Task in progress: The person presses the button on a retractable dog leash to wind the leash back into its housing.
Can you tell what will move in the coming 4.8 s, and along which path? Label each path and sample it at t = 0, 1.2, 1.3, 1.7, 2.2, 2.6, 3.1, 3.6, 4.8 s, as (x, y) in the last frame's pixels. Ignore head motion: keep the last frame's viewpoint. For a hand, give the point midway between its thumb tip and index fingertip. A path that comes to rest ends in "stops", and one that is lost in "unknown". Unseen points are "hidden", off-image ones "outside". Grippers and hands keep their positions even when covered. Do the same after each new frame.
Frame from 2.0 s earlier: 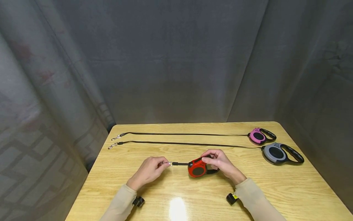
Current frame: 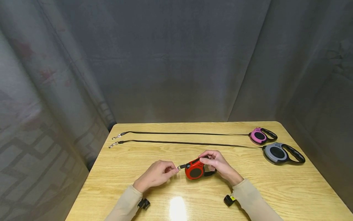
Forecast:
red retractable dog leash: (196, 170) (190, 166) (188, 165) (181, 166) (176, 165) stops
left hand: (179, 174) (185, 162) (182, 161) (177, 161) (172, 161) (171, 160) (171, 163) (170, 161) (156, 158)
right hand: (203, 161) (199, 156) (200, 156) (195, 162) (190, 162) (188, 162) (188, 163) (188, 163) (210, 157)

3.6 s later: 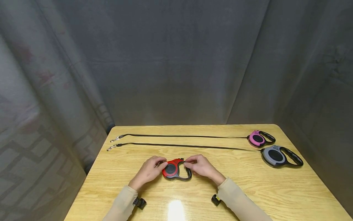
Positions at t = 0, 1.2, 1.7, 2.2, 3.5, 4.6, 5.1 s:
left hand: (168, 164) (154, 160) (149, 162) (145, 162) (136, 160) (129, 156) (125, 154)
right hand: (186, 166) (209, 159) (222, 160) (234, 158) (265, 155) (285, 150) (294, 149)

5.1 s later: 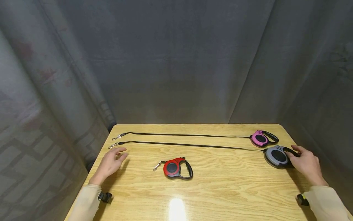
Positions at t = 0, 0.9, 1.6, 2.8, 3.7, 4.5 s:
left hand: (127, 153) (117, 149) (115, 147) (113, 148) (108, 149) (111, 152)

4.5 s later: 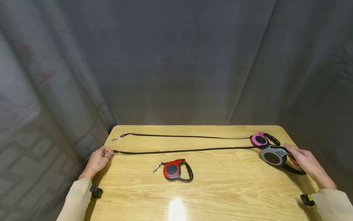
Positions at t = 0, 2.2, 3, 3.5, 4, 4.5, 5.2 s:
gray retractable dog leash: (275, 156) (285, 160) (289, 162) (293, 163) (292, 164) (291, 165) (286, 163)
left hand: (111, 153) (101, 151) (99, 150) (97, 150) (97, 151) stops
right hand: (294, 156) (299, 151) (304, 154) (308, 154) (306, 156) (306, 156) (301, 155)

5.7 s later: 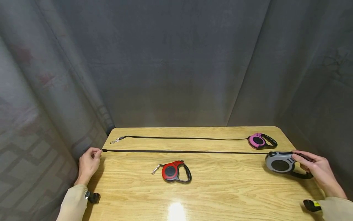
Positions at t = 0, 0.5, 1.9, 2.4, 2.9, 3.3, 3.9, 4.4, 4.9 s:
gray retractable dog leash: (282, 163) (279, 162) (276, 162) (273, 162) (272, 162) (270, 162) stops
right hand: (297, 156) (294, 154) (290, 155) (287, 154) (285, 154) (283, 153) stops

